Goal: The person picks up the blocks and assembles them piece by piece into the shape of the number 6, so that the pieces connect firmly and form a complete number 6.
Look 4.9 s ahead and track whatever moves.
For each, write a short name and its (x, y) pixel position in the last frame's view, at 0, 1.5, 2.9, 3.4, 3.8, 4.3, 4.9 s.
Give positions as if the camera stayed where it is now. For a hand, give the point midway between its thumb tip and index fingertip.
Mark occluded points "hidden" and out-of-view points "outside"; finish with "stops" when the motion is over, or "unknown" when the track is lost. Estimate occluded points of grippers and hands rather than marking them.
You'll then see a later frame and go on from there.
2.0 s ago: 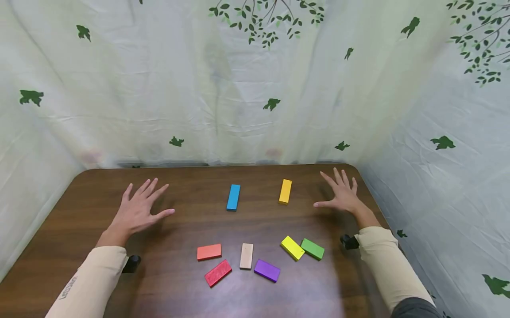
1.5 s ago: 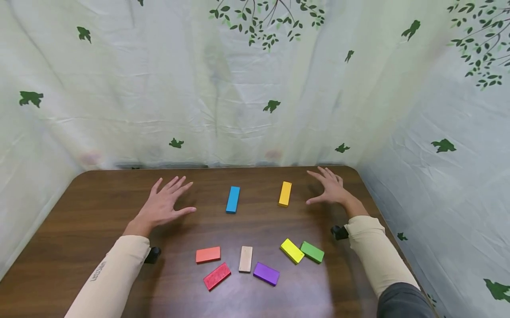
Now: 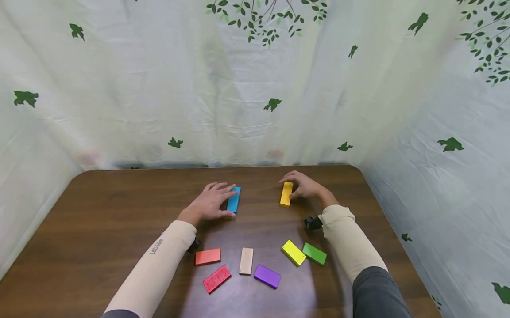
orange-yellow block: (286, 193) (285, 195) (267, 188) (263, 187) (261, 186) (255, 182) (247, 179)
right hand: (278, 190) (277, 195) (259, 187) (257, 185) (254, 184) (249, 181) (240, 178)

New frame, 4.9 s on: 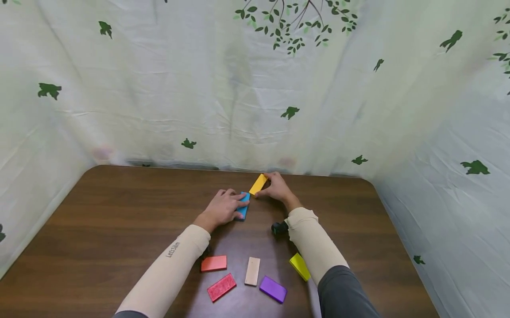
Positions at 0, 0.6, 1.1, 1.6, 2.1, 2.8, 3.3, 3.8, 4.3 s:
right hand: (252, 183) (247, 181) (246, 179) (245, 179) (245, 179) (247, 180) (255, 191) (278, 208) (301, 223)

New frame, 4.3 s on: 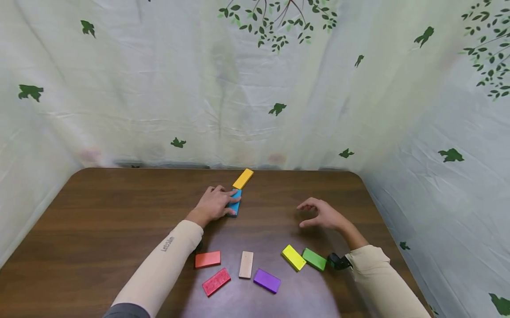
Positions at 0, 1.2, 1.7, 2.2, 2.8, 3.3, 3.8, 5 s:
green block: (314, 260) (313, 258) (311, 250) (305, 241) (293, 230) (275, 224) (261, 221) (243, 222)
right hand: (291, 217) (304, 258) (303, 251) (297, 242) (285, 230) (268, 223) (253, 221) (236, 222)

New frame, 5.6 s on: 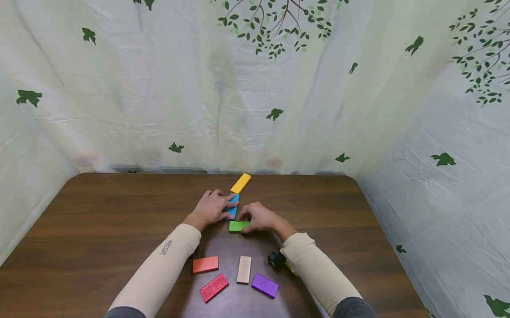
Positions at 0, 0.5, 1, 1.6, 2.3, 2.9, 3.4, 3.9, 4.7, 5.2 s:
bright yellow block: (289, 269) (289, 269) (289, 269) (289, 269) (289, 269) (289, 269) (289, 269) (289, 269) (293, 261) (290, 257)
right hand: (232, 226) (231, 226) (231, 225) (231, 225) (232, 225) (240, 224) (268, 241) (279, 254) (279, 261) (277, 257)

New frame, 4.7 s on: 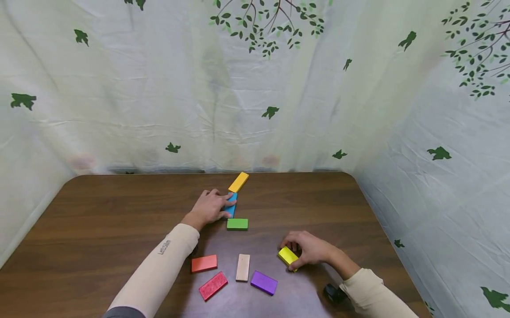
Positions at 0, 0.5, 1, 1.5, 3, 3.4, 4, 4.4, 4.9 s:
bright yellow block: (289, 258) (287, 254) (280, 247) (272, 238) (259, 224) stops
right hand: (277, 259) (275, 255) (267, 248) (260, 238) (248, 224) stops

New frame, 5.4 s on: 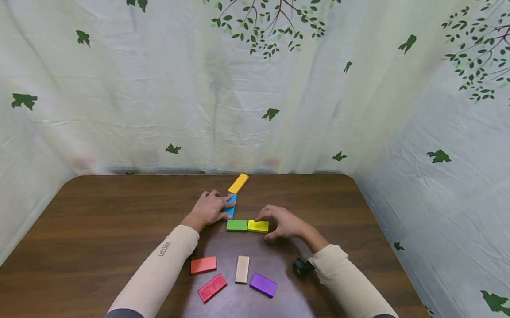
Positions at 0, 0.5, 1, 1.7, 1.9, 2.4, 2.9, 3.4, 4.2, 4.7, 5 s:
purple block: (263, 284) (263, 284) (263, 284) (263, 285) (263, 285) (268, 273) (278, 256) (281, 240) (281, 239) (278, 238) (277, 237)
right hand: (252, 230) (253, 246) (251, 270) (250, 285) (250, 287) (255, 275) (266, 256) (269, 240) (271, 239) (269, 238) (267, 237)

